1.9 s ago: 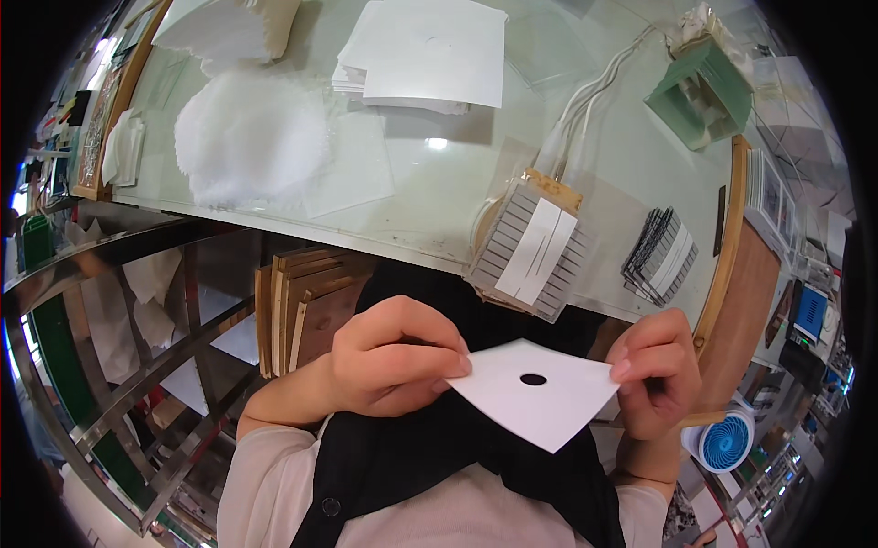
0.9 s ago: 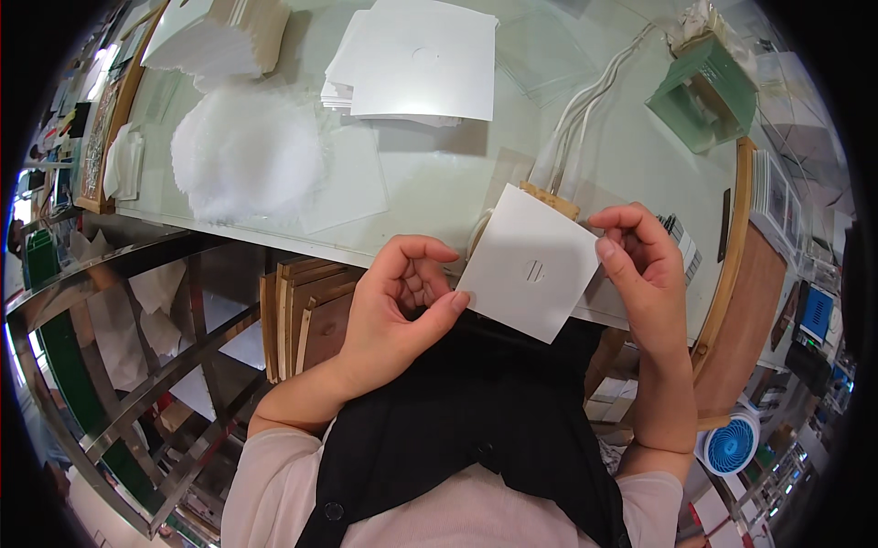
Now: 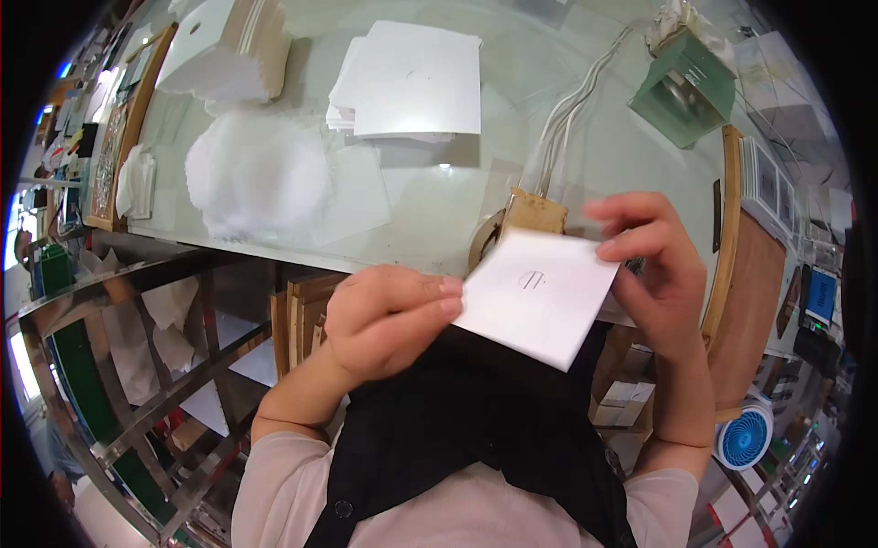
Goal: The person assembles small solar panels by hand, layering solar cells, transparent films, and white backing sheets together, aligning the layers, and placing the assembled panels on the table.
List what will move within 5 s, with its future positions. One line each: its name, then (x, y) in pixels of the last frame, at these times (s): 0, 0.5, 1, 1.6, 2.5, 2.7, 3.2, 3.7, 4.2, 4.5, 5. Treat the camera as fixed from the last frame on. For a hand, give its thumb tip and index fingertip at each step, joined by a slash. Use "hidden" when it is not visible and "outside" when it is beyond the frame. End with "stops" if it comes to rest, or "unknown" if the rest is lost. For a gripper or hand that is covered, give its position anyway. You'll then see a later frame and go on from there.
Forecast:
small layered solar panel: hidden (531, 259) (530, 261) (526, 260) (524, 260) (526, 267) (499, 272) (519, 279) (528, 281) (531, 284) (538, 272)
left hand: (448, 314)/(458, 312) (446, 310)/(462, 266) (452, 309)/(464, 270) (449, 309)/(463, 269) (450, 314)/(460, 273) (453, 321)/(457, 278) (421, 321)/(420, 243) (434, 327)/(429, 229) (448, 335)/(459, 259) (458, 338)/(479, 261) (467, 332)/(490, 252)
right hand: (602, 262)/(605, 248) (628, 226)/(590, 217) (618, 225)/(586, 216) (611, 222)/(579, 214) (611, 221)/(578, 210) (607, 231)/(578, 220) (593, 234)/(557, 228) (626, 251)/(616, 243) (625, 261)/(597, 262) (631, 252)/(591, 264) (595, 275)/(589, 283)

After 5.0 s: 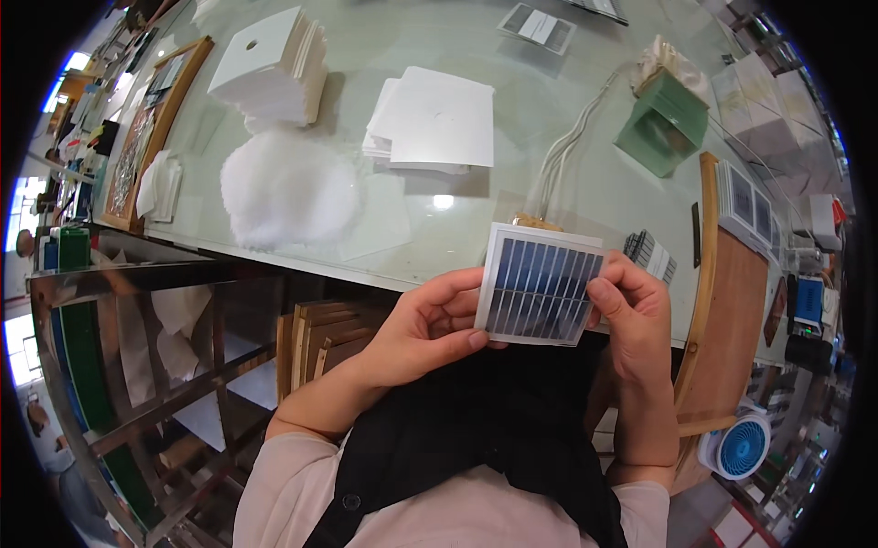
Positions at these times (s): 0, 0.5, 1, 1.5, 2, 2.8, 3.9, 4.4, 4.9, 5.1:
small layered solar panel: (540, 286) (538, 284) (537, 286) (533, 286) (530, 289) (523, 288) (525, 289) (490, 319) (595, 299) (781, 247)
left hand: (480, 340)/(500, 271) (481, 339)/(498, 267) (478, 339)/(496, 270) (472, 335)/(486, 265) (471, 329)/(482, 258) (472, 320)/(474, 255) (487, 332)/(497, 284) (474, 309)/(480, 299) (465, 316)/(468, 255) (379, 243)/(380, 225)
right hand: (589, 286)/(584, 294) (588, 277)/(586, 293) (591, 274)/(586, 288) (590, 272)/(589, 232) (598, 261)/(582, 250) (575, 269)/(573, 258) (590, 316)/(581, 294) (552, 329)/(554, 314) (656, 303)/(657, 289) (793, 273)/(791, 268)

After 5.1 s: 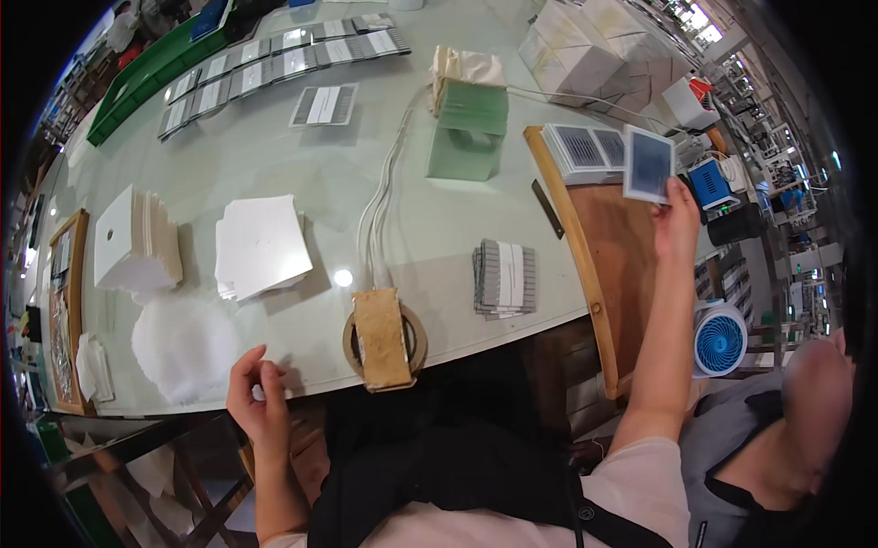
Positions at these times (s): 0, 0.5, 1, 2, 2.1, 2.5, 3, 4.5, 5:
small layered solar panel: (648, 164) (645, 164) (639, 157) (636, 150) (632, 148) (629, 151) (637, 151) stops
clear glass plate: hidden hidden hidden hidden hidden hidden hidden (453, 119) (475, 109)
left hand: (267, 364)/(262, 349) (266, 361)/(263, 353) (266, 360)/(265, 353) (259, 365)/(259, 358) (257, 365)/(256, 358) (248, 357)/(244, 351) (260, 348)/(257, 339) (281, 353)/(279, 347) (280, 354)/(279, 350)
right hand: (672, 179)/(668, 176) (658, 166)/(655, 165) (656, 163)/(652, 164) (639, 192)/(616, 124) (638, 189)/(615, 122) (634, 190)/(612, 127) (772, 215)/(786, 144) (496, 196)/(501, 163) (500, 136)/(502, 129)

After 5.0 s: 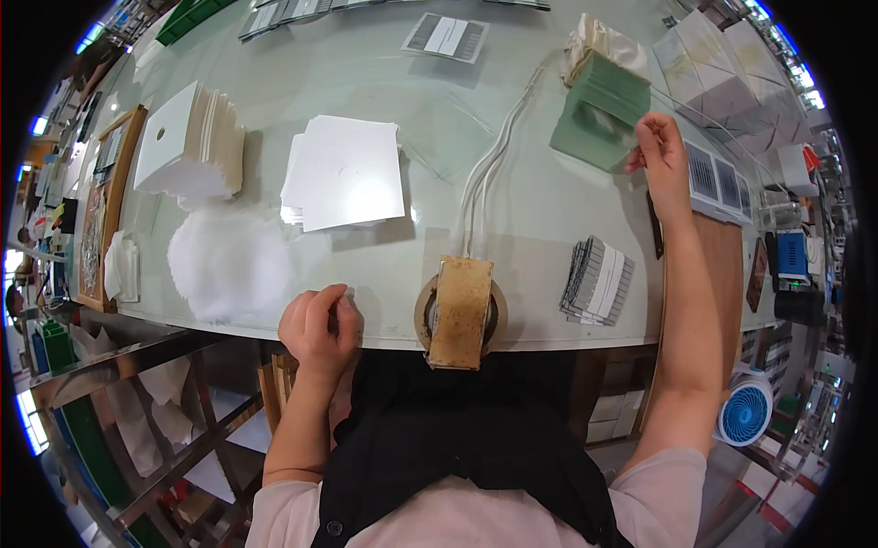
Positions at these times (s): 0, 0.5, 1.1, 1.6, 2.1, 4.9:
clear glass plate: (612, 93) (615, 134) (702, 230) (678, 267) (645, 312) (479, 314)
left hand: (337, 295)/(338, 290) (342, 295)/(343, 292) (171, 438)/(35, 283) unknown
right hand: (632, 130)/(634, 123) (666, 130)/(654, 128) (753, 222)/(740, 216) (740, 321)/(727, 310) (706, 326)/(694, 307) (523, 282)/(525, 267)

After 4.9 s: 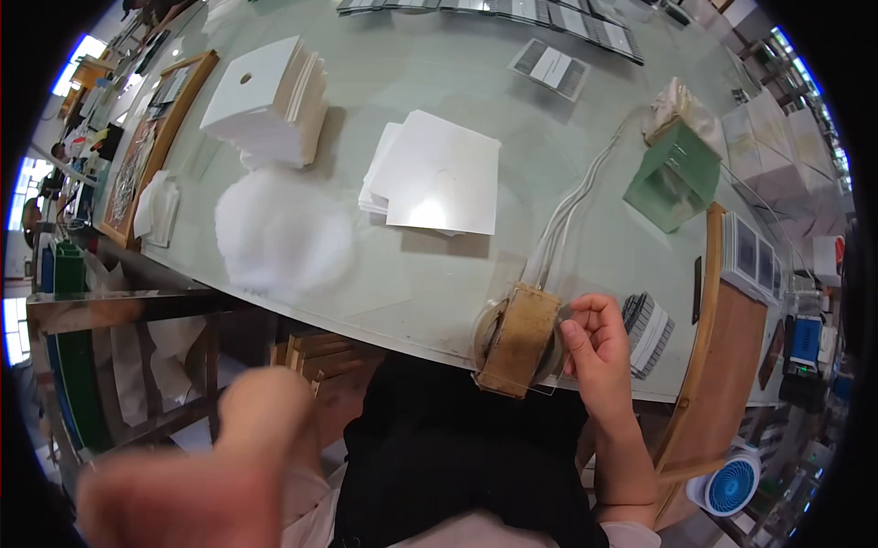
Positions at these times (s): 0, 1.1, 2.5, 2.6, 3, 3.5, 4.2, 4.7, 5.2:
translucent film sheet: (283, 230) (400, 411) (520, 343) stops
solar cell with white strip: (649, 336) (649, 336) (649, 336) (649, 336) (649, 336) (641, 338) (643, 337) (659, 353) (591, 360)
left hand: (172, 507)/(145, 488) (360, 368)/(359, 363) (475, 381)/(475, 371) (472, 383)/(472, 371) (464, 381)/(467, 368) (430, 359)/(424, 354) (431, 360)/(427, 356) (439, 362)/(434, 357) (443, 362)/(443, 349)
right hand: (571, 321)/(575, 306) (546, 426)/(564, 368) (568, 329)/(568, 302) (567, 330)/(570, 302) (569, 355)/(576, 331) (620, 376)/(665, 314) (629, 370)/(668, 309) (637, 383)/(686, 312) (579, 396)/(628, 296)

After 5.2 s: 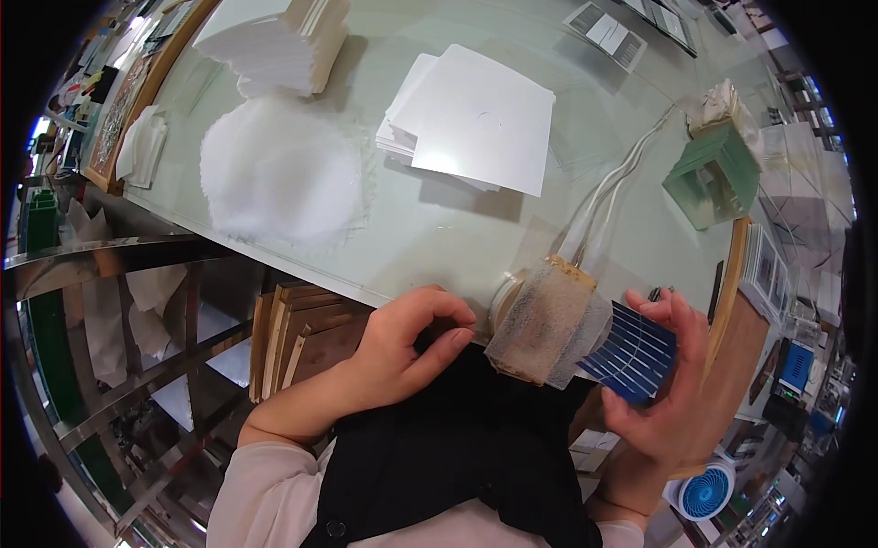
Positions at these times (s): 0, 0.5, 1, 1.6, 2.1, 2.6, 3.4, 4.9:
solar cell with white strip: (630, 353) (544, 339) (541, 328) (557, 339) (550, 328) (552, 327) (543, 346) (538, 342)
left hand: (462, 333)/(463, 319) (481, 342)/(493, 319) (481, 310)/(482, 299) (535, 294)/(531, 282) (489, 346)/(480, 327) (496, 353)/(480, 326) (487, 350)/(470, 307) (482, 343)/(474, 309)
right hand: (607, 389)/(677, 291) (547, 382)/(559, 281) (587, 330)/(606, 282) (603, 312)/(608, 306) (600, 305)/(606, 310) (617, 305)/(619, 299) (608, 340)/(601, 326) (602, 335)/(591, 320)

